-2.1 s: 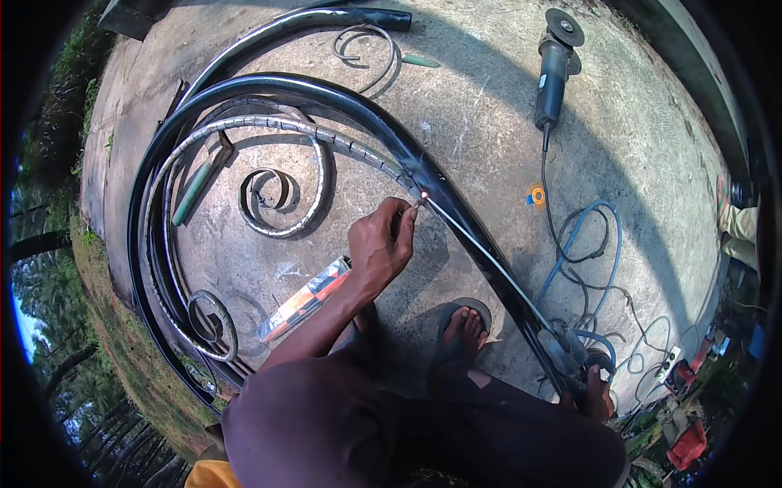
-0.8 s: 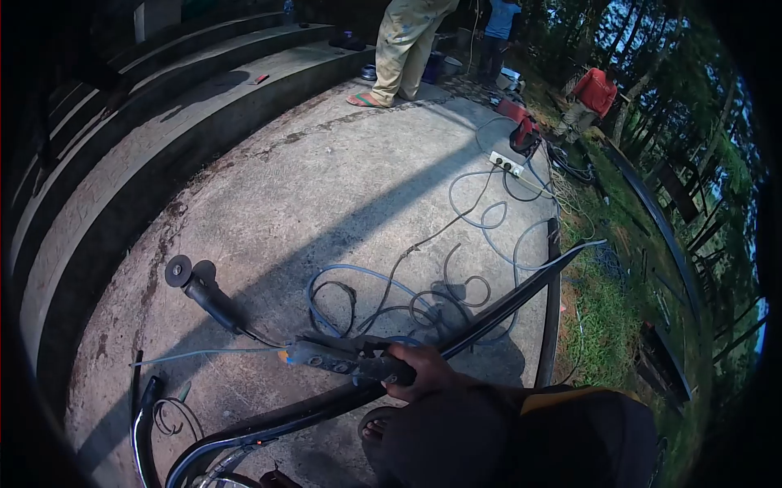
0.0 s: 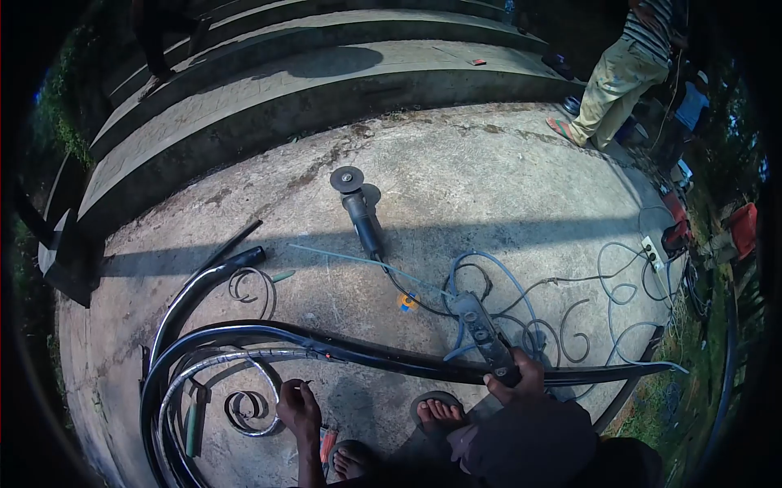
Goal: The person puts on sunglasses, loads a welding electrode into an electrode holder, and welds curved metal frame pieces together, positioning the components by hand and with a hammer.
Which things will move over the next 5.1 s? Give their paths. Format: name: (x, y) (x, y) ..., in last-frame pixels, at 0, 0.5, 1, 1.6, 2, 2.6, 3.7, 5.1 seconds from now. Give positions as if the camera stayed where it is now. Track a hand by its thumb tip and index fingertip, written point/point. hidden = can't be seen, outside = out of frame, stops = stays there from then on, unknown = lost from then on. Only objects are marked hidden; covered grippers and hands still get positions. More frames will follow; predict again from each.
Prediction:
electrode holder: (486, 338) (490, 361) (508, 377) (505, 382) (506, 381) (502, 384) (498, 388) (504, 381)
long bent welding electrode: (373, 264) (375, 326) (402, 359) (399, 366) (401, 363) (400, 367) (398, 371) (401, 363)
short welding rod stub: (305, 383) (309, 362) (317, 361) stops
left hand: (302, 385)/(301, 385) (307, 368)/(308, 370) (311, 363)/(310, 367) (317, 362)/(314, 366) (316, 362)/(314, 365) (317, 362)/(315, 365) stops
right hand: (487, 379)/(499, 361) (504, 394)/(506, 369) (524, 399)/(527, 378) (518, 406)/(520, 382) stops

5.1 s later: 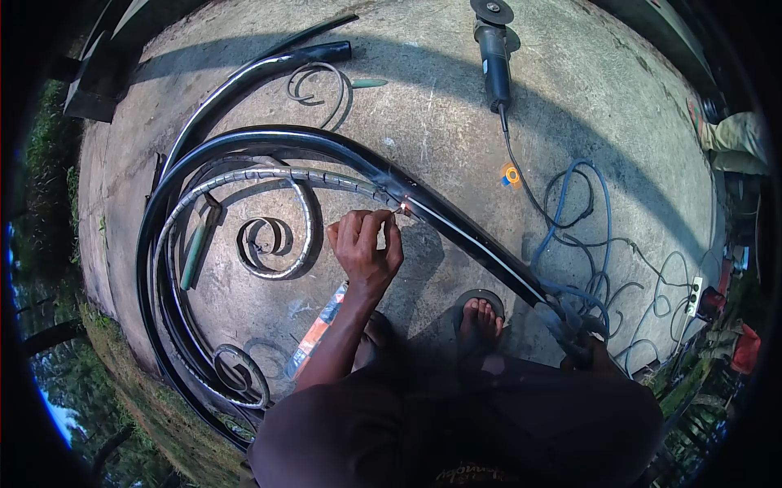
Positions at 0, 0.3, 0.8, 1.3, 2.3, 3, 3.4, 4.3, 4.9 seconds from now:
electrode holder: (569, 332) (567, 332) (570, 333) (567, 332) (541, 246) (437, 260) (407, 264) (505, 303) (568, 222)
long bent welding electrode: (477, 246) (473, 253) (475, 246) (471, 254) (391, 162) (305, 182) (271, 189) (357, 104) (472, 65)
left hand: (389, 222)/(389, 218) (388, 221)/(389, 217) (388, 221)/(389, 218) (390, 221)/(391, 217) (369, 293)/(362, 285) (356, 361)/(351, 357) (356, 367)/(352, 364) (350, 297)/(346, 289) (413, 244)/(409, 236)
right hand: (564, 366)/(583, 338) (564, 368)/(580, 340) (572, 356)/(578, 342) (562, 363)/(585, 332) (535, 289)/(547, 264) (451, 310)/(448, 281) (432, 317)/(434, 294) (486, 329)/(497, 309) (548, 281)/(557, 269)

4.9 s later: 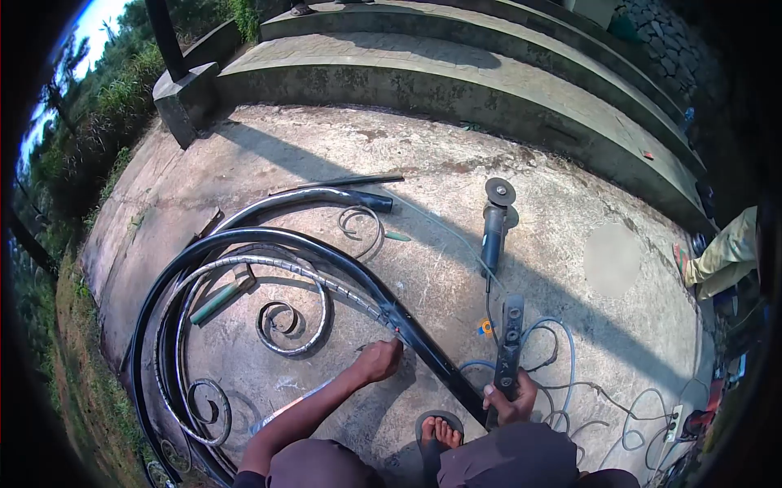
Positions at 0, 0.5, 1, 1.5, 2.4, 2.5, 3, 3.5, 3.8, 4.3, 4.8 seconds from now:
electrode holder: (510, 348) (538, 326) (517, 322) (524, 380) (549, 430) (549, 431) (542, 428) (543, 430) stops
long bent welding electrode: (462, 240) (515, 199) (484, 189) (440, 288) (466, 367) (466, 371) (458, 376) (461, 380) (461, 378) (464, 368) (464, 361)
straight welding filler rod: hidden (448, 411) (397, 385) (367, 353) (427, 390) (430, 391) (433, 391) (432, 393) (432, 393) (431, 386) (392, 381)
left hand: (397, 360)/(396, 354) (433, 413)/(435, 410) (414, 395)/(424, 386) (368, 362)/(377, 355) (423, 376)/(428, 375) (425, 377)/(429, 376) (427, 377)/(431, 376) (426, 376)/(429, 376) (425, 376)/(429, 376) (425, 373)/(429, 371) (389, 369)/(393, 368)
right hand: (489, 388)/(498, 381) (511, 367)/(515, 360) (494, 363)/(500, 358) (518, 417)/(530, 397) (547, 456)/(559, 437) (546, 456)/(561, 435) (550, 448)/(559, 426) (554, 448)/(563, 424) (551, 448)/(560, 423) (543, 446)/(557, 432) (540, 451)/(554, 432)

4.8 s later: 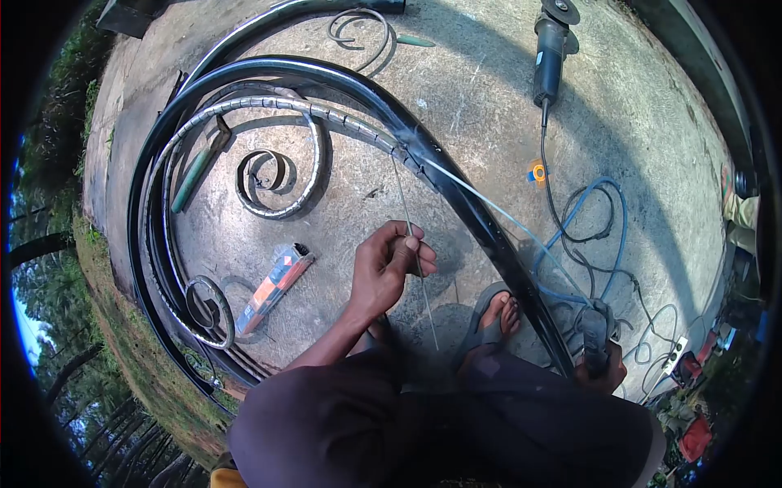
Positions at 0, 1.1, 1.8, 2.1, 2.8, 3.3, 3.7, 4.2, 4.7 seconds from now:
long bent welding electrode: (508, 217) (510, 240) (512, 231) (511, 241) (510, 246) (513, 222) (524, 209) (510, 240) (510, 242)
straight welding filler rod: (415, 254) (471, 276) stops
left hand: (410, 236)/(416, 232) (465, 254)/(472, 254) stops

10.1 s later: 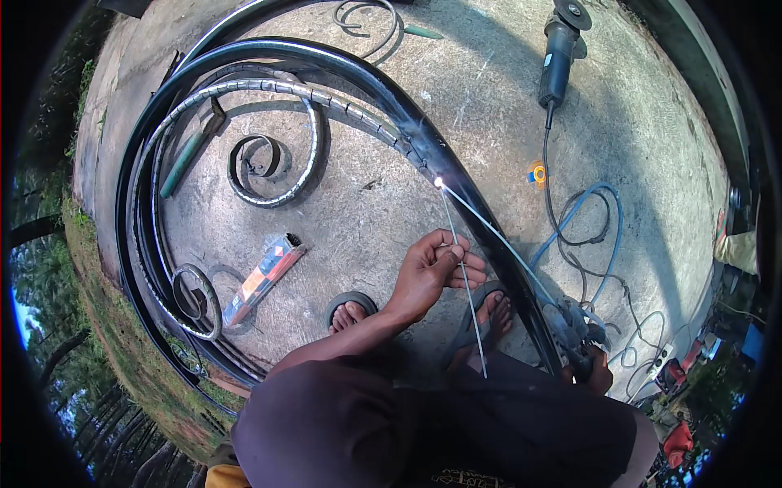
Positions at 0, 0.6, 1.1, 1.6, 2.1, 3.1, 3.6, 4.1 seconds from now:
straight welding filler rod: (467, 281) (467, 282) (465, 282) (465, 282) (459, 310) (457, 300) (445, 293) (286, 181)
left hand: (459, 245)/(467, 246) (459, 246)/(467, 247) (458, 246)/(467, 246) (458, 251)/(467, 250) (454, 314)/(460, 314) (461, 297)/(463, 303) (451, 277)/(456, 277) (315, 170)/(319, 156)

